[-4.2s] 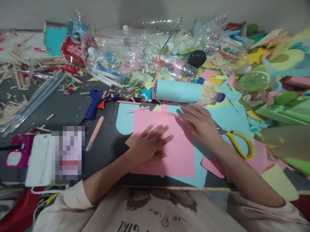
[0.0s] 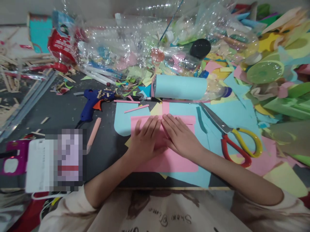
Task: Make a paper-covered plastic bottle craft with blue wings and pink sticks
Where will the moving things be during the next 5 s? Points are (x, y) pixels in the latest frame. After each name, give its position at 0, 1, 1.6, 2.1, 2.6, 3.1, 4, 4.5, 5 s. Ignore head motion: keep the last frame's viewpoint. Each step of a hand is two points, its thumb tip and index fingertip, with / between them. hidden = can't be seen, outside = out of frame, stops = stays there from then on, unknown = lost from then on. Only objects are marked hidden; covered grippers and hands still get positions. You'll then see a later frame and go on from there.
left hand: (168, 145)/(161, 121) (167, 145)/(160, 120) (167, 144)/(161, 120) (167, 143)/(160, 120) (162, 143)/(160, 120) (149, 130)/(150, 120) (157, 133)/(163, 123) (150, 131)/(155, 119) (135, 121)/(139, 122)
right hand: (164, 137)/(160, 120) (160, 140)/(157, 120) (160, 139)/(159, 120) (160, 139)/(158, 121) (167, 138)/(168, 123) (179, 132)/(181, 125) (168, 129)/(161, 121) (174, 127)/(168, 117) (193, 122)/(191, 121)

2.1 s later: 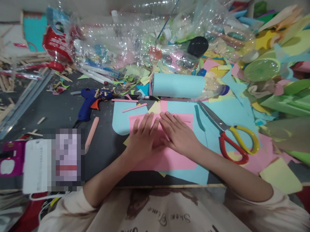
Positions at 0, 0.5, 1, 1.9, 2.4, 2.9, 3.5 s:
left hand: (165, 142)/(159, 119) (161, 141)/(159, 119) (147, 129)/(148, 119) (156, 132)/(162, 122) (149, 130)/(153, 118) (133, 120)/(137, 121) (146, 126)/(143, 116)
right hand: (159, 138)/(157, 120) (166, 136)/(167, 122) (177, 130)/(179, 124) (166, 128)/(159, 120) (172, 126)/(167, 116) (191, 120)/(189, 120) (191, 112)/(181, 111)

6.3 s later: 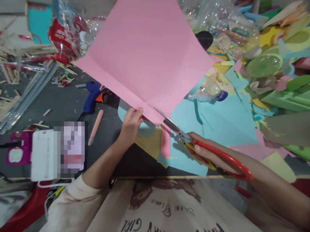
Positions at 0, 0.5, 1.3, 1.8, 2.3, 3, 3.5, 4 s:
pink paper sheet: (148, 55) (147, 54) (147, 55) (156, 65) (165, 67) (165, 66) (168, 73) (175, 79)
red and yellow scissors: hidden hidden (193, 142) (199, 145) (197, 145) (193, 144) (193, 146) (189, 145)
left hand: (145, 108)/(143, 110) (144, 108)/(143, 108) (145, 108)/(143, 109) (147, 108)/(146, 115) (151, 112)/(150, 110) (152, 113)/(149, 113) (148, 111)/(147, 111) (153, 114)/(152, 111)

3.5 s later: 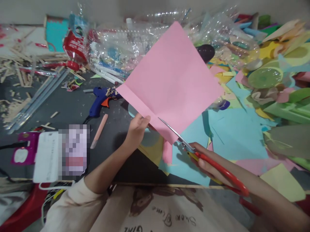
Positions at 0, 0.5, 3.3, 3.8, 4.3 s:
pink paper sheet: (172, 81) (180, 87) (183, 108) (187, 109) (186, 109)
red and yellow scissors: (196, 153) (192, 152) (187, 152) (184, 151) (183, 151)
left hand: (152, 117)/(151, 116) (157, 120)/(155, 117) (149, 114)/(151, 121) (154, 118)/(155, 116) (156, 118)/(157, 111)
right hand: (193, 161)/(187, 162) (189, 158)/(184, 160) (178, 158)/(180, 160) (182, 157)/(181, 161) (178, 157)/(177, 159)

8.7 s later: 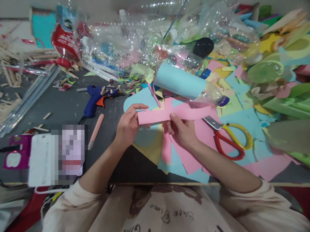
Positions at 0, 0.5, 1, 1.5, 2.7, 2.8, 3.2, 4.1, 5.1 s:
wide pink paper strip: (174, 114) (176, 122) (166, 109) (175, 116) (171, 120) (171, 120) (172, 119) (174, 118) (174, 117)
left hand: (141, 109)/(149, 111) (163, 128)/(162, 117) (155, 119)/(151, 127) (156, 120)/(157, 120) (155, 119)/(156, 115) (154, 119)/(156, 114) (154, 119)/(156, 114) (152, 115)/(149, 111) (151, 117)/(147, 105)
right hand: (169, 113)/(168, 127) (159, 123)/(158, 125) (175, 114)/(165, 122) (165, 118)/(168, 120) (166, 119)/(168, 123) (166, 118)/(168, 123) (166, 117)/(169, 123) (168, 115)/(172, 120) (169, 114)/(172, 119)

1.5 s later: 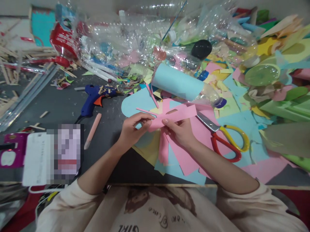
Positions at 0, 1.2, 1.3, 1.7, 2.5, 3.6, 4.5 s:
wide pink paper strip: (172, 117) (169, 121) (169, 121) (169, 120) (171, 119) (171, 118) (162, 118)
left hand: (153, 121)/(154, 121) (152, 120)/(153, 115) (152, 120)/(153, 115) (151, 120)/(153, 115) (149, 116)/(147, 111) (148, 118)/(145, 106) (155, 118)/(153, 121)

